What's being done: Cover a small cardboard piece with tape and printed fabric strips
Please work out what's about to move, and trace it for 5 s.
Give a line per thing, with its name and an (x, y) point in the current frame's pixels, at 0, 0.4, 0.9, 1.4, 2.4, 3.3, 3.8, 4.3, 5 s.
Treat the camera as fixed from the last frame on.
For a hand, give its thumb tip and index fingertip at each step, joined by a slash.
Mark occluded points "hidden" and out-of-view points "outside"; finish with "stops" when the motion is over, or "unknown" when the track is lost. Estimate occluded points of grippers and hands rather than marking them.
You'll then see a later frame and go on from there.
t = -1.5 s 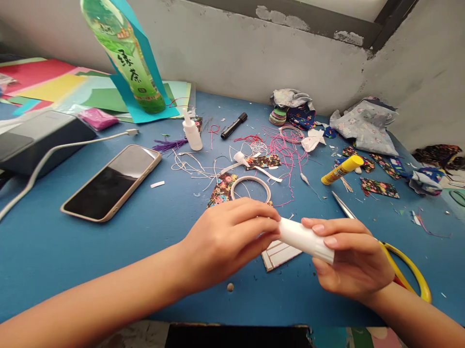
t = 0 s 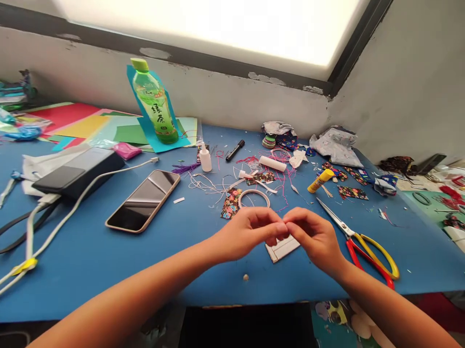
taped cardboard piece: (283, 247) (283, 247) (289, 242) (291, 243) (291, 248) (288, 248) (288, 251) (276, 253) (280, 272)
left hand: (288, 227)/(282, 235) (278, 231)/(283, 237) (281, 243)/(278, 243) (291, 291)/(291, 249) (278, 262)/(289, 250) (278, 247)/(270, 237) (275, 249)/(276, 245) (266, 226)/(271, 227) (266, 242)/(269, 243)
right hand: (287, 225)/(285, 226) (282, 216)/(279, 219) unknown

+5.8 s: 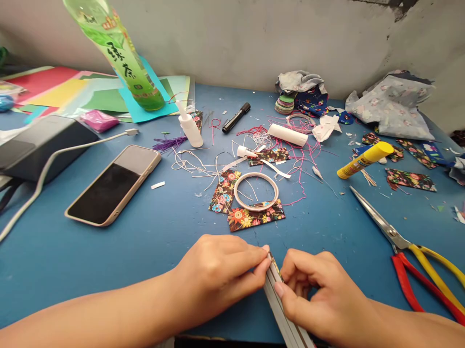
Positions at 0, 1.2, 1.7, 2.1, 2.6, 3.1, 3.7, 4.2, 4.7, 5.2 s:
taped cardboard piece: (285, 309) (284, 308) (285, 311) (286, 311) (286, 309) (274, 310) (281, 302) (279, 270) stops
left hand: (265, 262)/(273, 261) (266, 265)/(273, 262) (267, 265)/(275, 264) (267, 264)/(274, 272) (269, 261)/(276, 259) (263, 255)/(273, 254) (265, 252)/(274, 251) (247, 215)/(260, 202) (281, 257)/(275, 255) (279, 258)/(277, 259)
right hand: (270, 296)/(290, 298) (272, 291)/(291, 300) (272, 292)/(292, 302) (273, 291)/(294, 302) (274, 287)/(294, 298) (265, 297)/(281, 299) (268, 280)/(288, 289) (280, 249)/(273, 237) (271, 268)/(264, 264) (271, 269)/(265, 266)

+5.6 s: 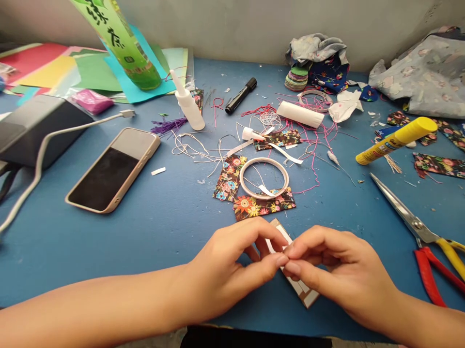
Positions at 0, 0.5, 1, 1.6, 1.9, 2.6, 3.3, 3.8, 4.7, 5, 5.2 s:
taped cardboard piece: (292, 266) (292, 266) (292, 266) (292, 266) (292, 266) (292, 266) (288, 268) (292, 270) (290, 235) (327, 278) (331, 309)
left hand: (284, 259)/(288, 252) (283, 265)/(279, 266) (280, 269)/(278, 277) (283, 277)/(274, 300) (283, 280)/(275, 299) (274, 285)/(264, 312) (270, 254)/(267, 265) (276, 275)/(281, 229) (288, 268)/(256, 232) (281, 271)/(284, 251) (277, 251)/(292, 251)
right hand: (282, 265)/(284, 265) (284, 277)/(289, 276) (286, 276)/(288, 279) (301, 296)/(273, 295) (302, 300)/(267, 294) (290, 272)/(278, 299) (290, 246)/(296, 252) (288, 251)/(278, 237) (316, 258)/(303, 189) (325, 241)/(293, 210) (293, 252)/(269, 238)

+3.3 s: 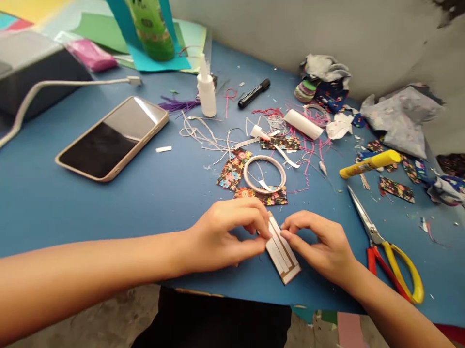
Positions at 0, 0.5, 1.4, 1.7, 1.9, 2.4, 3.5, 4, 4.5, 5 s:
taped cardboard piece: (280, 249) (273, 252) (278, 222) (300, 253) (301, 276) (301, 271) (282, 273) stops
left hand: (270, 236)/(268, 243) (265, 257)/(273, 220) (283, 248)/(256, 219) (281, 247)/(282, 234) (277, 234)/(289, 235) (285, 228)/(283, 228) (274, 228)/(279, 229) stops
right hand: (283, 233)/(287, 239) (279, 238)/(271, 226) (308, 240)/(302, 190) (317, 228)/(292, 204) (290, 235)/(268, 225) (285, 224)/(265, 254) (280, 237)/(263, 258) (275, 239)/(264, 258) (273, 243)/(262, 256) (277, 243)/(264, 261)

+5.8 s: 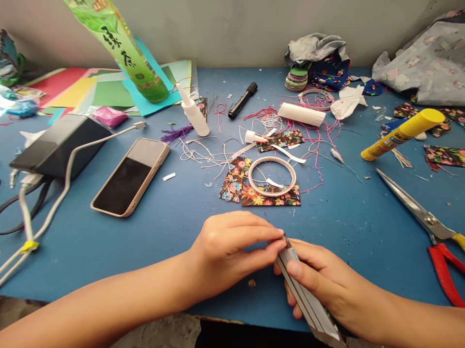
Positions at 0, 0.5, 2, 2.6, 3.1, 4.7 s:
taped cardboard piece: (307, 293) (298, 289) (295, 292) (297, 290) (307, 265) (323, 272)
short white tape backing strip: hidden hidden (287, 244) (286, 237) (292, 223) (242, 178)
left hand: (282, 245)/(286, 240) (281, 241)/(292, 239) (277, 246)/(280, 257) (271, 233)/(273, 244) (289, 236)/(267, 229) unknown
right hand: (281, 259)/(279, 280) (286, 286)/(266, 220) (271, 307)/(260, 231) (285, 284)/(267, 225) (291, 242)/(278, 222) (312, 239)/(297, 235)

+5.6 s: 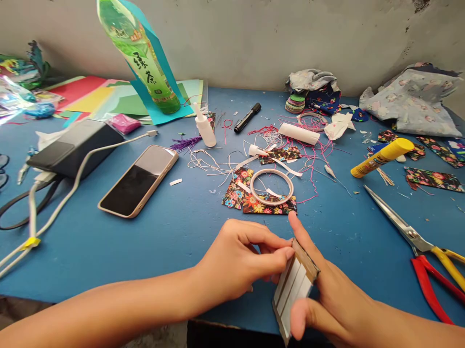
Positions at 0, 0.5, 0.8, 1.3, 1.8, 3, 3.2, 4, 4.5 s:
taped cardboard piece: (294, 290) (295, 292) (295, 293) (296, 294) (297, 294) (296, 294) (297, 297) (320, 263) (310, 269)
long white tape backing strip: (283, 280) (284, 281) (283, 282) (284, 283) (285, 283) (284, 282) (284, 285) (232, 172) (247, 163)
left hand: (290, 251)/(299, 262) (293, 258)/(299, 266) (290, 259)/(299, 266) (293, 259)/(299, 268) (296, 259)/(297, 268) (298, 258)/(287, 256) (297, 260)/(283, 265) (223, 160)/(218, 174) (291, 257)/(281, 273)
right hand: (287, 315)/(279, 216) outside/(298, 211) outside/(298, 211) outside/(295, 218) outside/(294, 221) outside/(291, 222) outside/(288, 223) (351, 242)/(303, 210) (347, 273)/(300, 217)

